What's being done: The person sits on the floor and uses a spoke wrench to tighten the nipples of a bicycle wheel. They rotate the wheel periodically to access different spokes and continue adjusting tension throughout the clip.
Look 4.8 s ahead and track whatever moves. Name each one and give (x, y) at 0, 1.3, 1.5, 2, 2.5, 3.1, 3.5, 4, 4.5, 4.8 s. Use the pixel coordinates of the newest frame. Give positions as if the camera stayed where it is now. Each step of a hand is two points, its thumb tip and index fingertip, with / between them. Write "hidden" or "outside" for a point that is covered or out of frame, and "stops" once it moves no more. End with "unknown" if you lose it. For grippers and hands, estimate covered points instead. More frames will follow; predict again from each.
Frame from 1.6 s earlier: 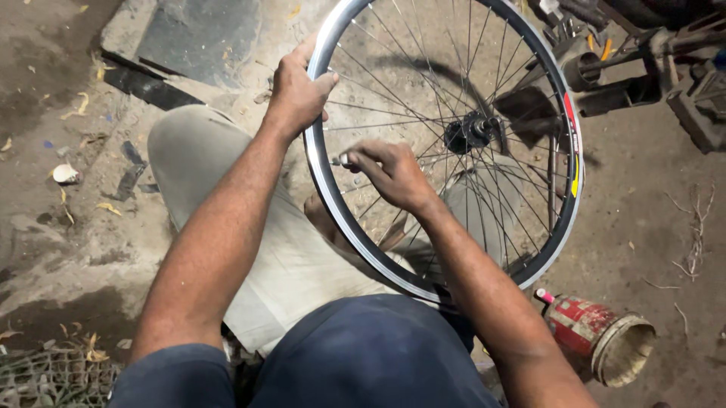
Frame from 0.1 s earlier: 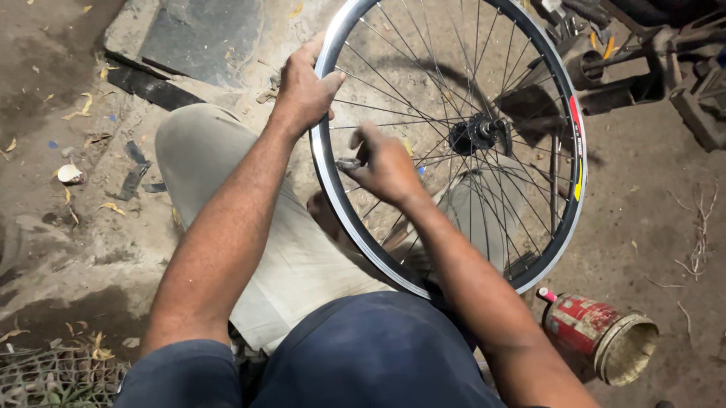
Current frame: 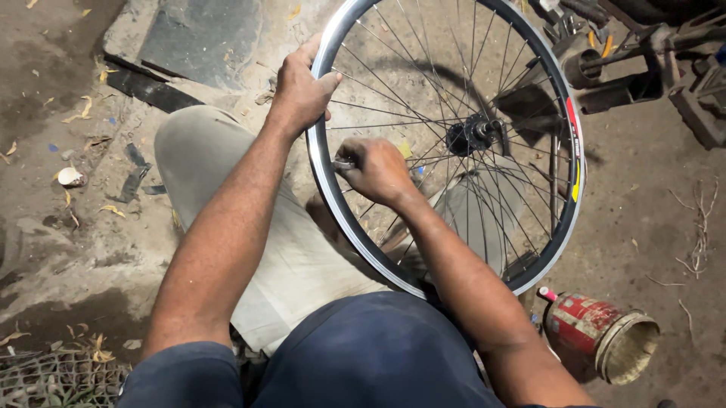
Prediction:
black and silver bicycle wheel: (453, 138) (452, 140) (451, 140) (451, 140) (461, 153) (463, 154) (467, 151) (465, 150) (462, 147) (458, 143)
ring-shaped metal spoke wrench: (344, 164) (362, 189) (355, 187) (356, 190) (361, 193) (358, 193) (361, 192) (363, 190) (351, 148) (351, 158)
left hand: (338, 76)/(334, 35) (340, 75)/(335, 30) (341, 75)/(336, 39) (337, 77)/(332, 32) (346, 84)/(338, 44) (345, 80)/(341, 42) (345, 83)/(340, 43) (353, 73)/(347, 34) (342, 83)/(337, 54) (341, 82)/(337, 46)
right hand: (341, 171)/(345, 160) (369, 201)/(358, 185) (362, 184)/(353, 175) (360, 200)/(353, 188) (360, 210)/(358, 191) (356, 207)/(357, 187) (357, 192)/(357, 178) (359, 191)/(369, 186) (350, 164)/(357, 152) (368, 152)/(376, 143)

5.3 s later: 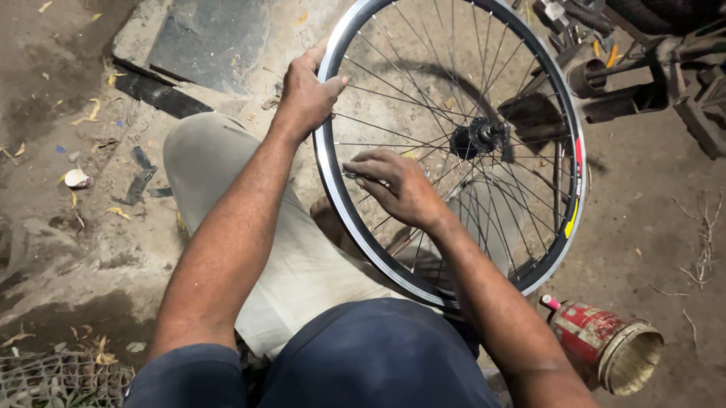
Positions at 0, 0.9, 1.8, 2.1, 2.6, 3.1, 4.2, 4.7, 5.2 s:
ring-shaped metal spoke wrench: (352, 173) (351, 169) (354, 171) (354, 172) (352, 168) (355, 148) (348, 171) (370, 168) (353, 171)
right hand: (358, 181)/(345, 162) (361, 169)/(353, 161) (358, 182)/(358, 167) (347, 174)/(350, 154) (350, 177)/(348, 160) (340, 163)/(343, 127) (348, 170)/(346, 161) (372, 183)/(371, 170) (356, 170)/(350, 163)

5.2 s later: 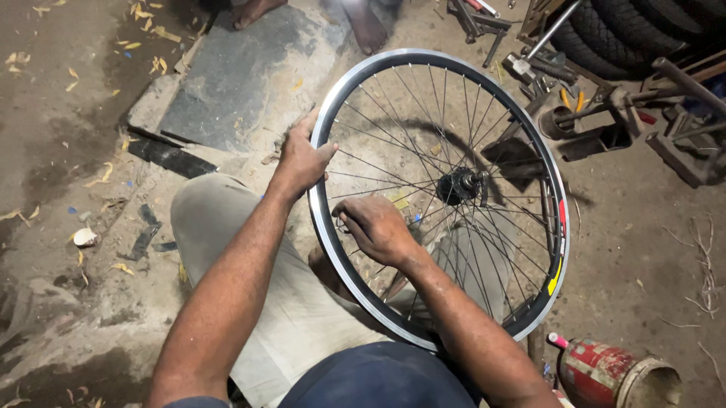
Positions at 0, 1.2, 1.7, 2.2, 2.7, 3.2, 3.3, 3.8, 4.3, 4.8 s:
black and silver bicycle wheel: (445, 194) (454, 195) (459, 200) (465, 206) (453, 202) (444, 193) (444, 193) (444, 195) (444, 182) (446, 186)
ring-shaped metal spoke wrench: (343, 221) (356, 235) (358, 239) (367, 236) (346, 205) (343, 194) (335, 192) (353, 166) (356, 217) (344, 218)
left hand: (334, 146)/(328, 108) (336, 149)/(316, 106) (341, 156)/(324, 112) (357, 154)/(341, 113) (348, 130)/(339, 88) (336, 129)/(322, 95) (337, 131)/(323, 98) (339, 132)/(327, 117) (345, 125)/(332, 88) (342, 132)/(326, 95)
right hand: (345, 220)/(340, 213) (357, 248)/(358, 230) (359, 258)/(359, 236) (362, 249)/(373, 243) (345, 219)/(356, 215) (334, 207)/(332, 182) (338, 203)/(335, 179) (357, 183)/(353, 165) (359, 229)/(350, 210) (358, 226)/(350, 219)

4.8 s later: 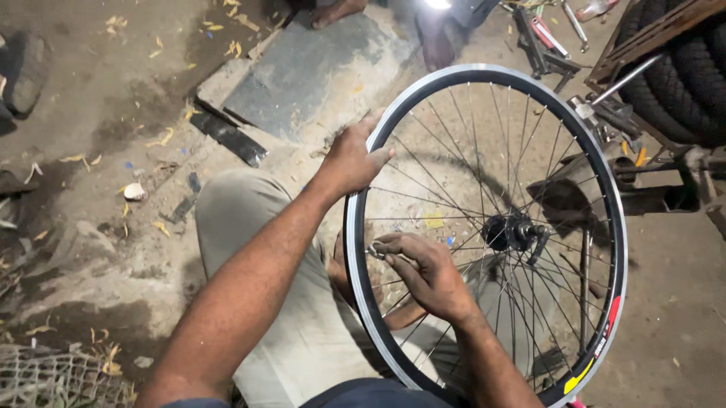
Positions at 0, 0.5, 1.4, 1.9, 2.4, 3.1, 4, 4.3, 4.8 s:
black and silver bicycle wheel: (492, 235) (496, 240) (496, 240) (493, 228) (486, 234) (498, 244) (471, 211) (498, 222) (500, 249)
left hand: (391, 154)/(382, 111) (391, 155)/(380, 112) (388, 156)/(378, 111) (392, 149)/(383, 113) (383, 150)/(383, 125) (402, 137)/(385, 121) (426, 97)/(421, 93) (405, 98)/(392, 98) (372, 123)/(361, 117)
right hand: (390, 261)/(383, 252) (377, 270)/(379, 249) (372, 256)/(379, 248) (374, 256)/(371, 245) (368, 254)/(368, 245) (381, 248)/(380, 240) (420, 256)/(417, 249) (417, 248)/(416, 236) (388, 252)/(387, 243)

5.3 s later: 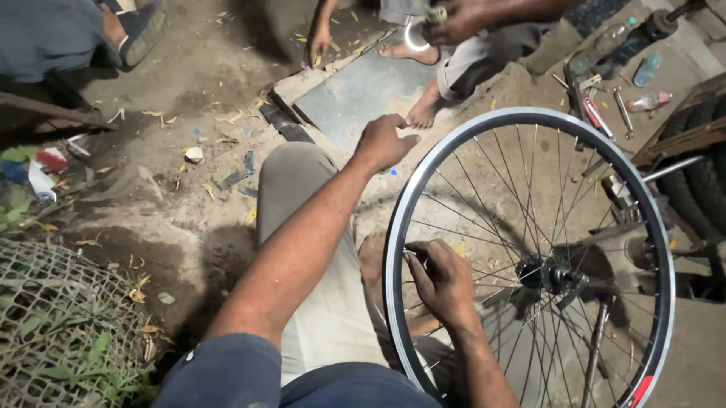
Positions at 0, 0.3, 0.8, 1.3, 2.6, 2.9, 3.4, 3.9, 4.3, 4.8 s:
black and silver bicycle wheel: (534, 272) (546, 275) (589, 266) (608, 254) (438, 234) (438, 207) (469, 204) (557, 266) (621, 294) (605, 308)
left hand: (419, 140)/(404, 126) (410, 131)/(397, 122) (403, 160)/(402, 150) (430, 220)/(435, 217) (321, 313)/(325, 303) (307, 350)/(307, 334) (348, 381)/(346, 351) (397, 365)/(390, 338) (458, 342)/(450, 320) (459, 340)/(450, 324)
right hand: (408, 255)/(411, 246) (412, 262)/(414, 253) (492, 252)/(492, 244) (583, 288)/(590, 286) outside/(525, 407) (530, 354)/(531, 355) (534, 343)/(537, 337) (568, 368)/(573, 361) (583, 392)/(589, 388) (608, 406)/(615, 403)

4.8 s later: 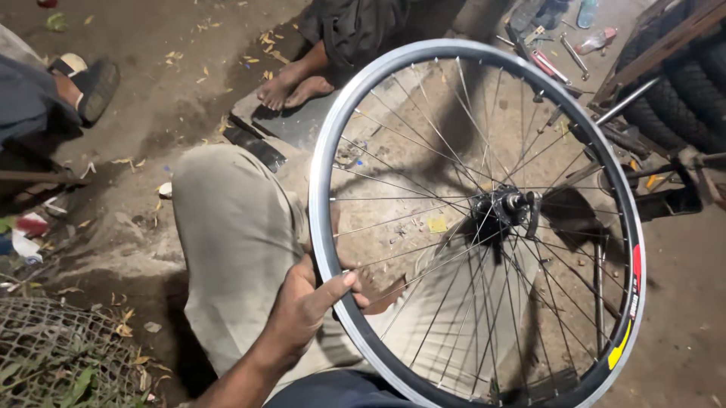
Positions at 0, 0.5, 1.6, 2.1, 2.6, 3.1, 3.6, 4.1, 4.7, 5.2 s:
black and silver bicycle wheel: (484, 221) (467, 225) (524, 194) (519, 186) (515, 190) stops
left hand: (351, 276)/(355, 269) (354, 265)/(356, 257) (395, 164)/(394, 169) (390, 151)/(390, 164) (383, 143)/(389, 166) (388, 143)/(386, 171) (387, 142)/(388, 167) (379, 136)/(386, 168) stops
right hand: (603, 347)/(611, 343) (657, 350)/(667, 347) (422, 175)/(434, 147) (437, 175)/(447, 145) (435, 182)/(444, 154) (435, 179)/(447, 150) stops

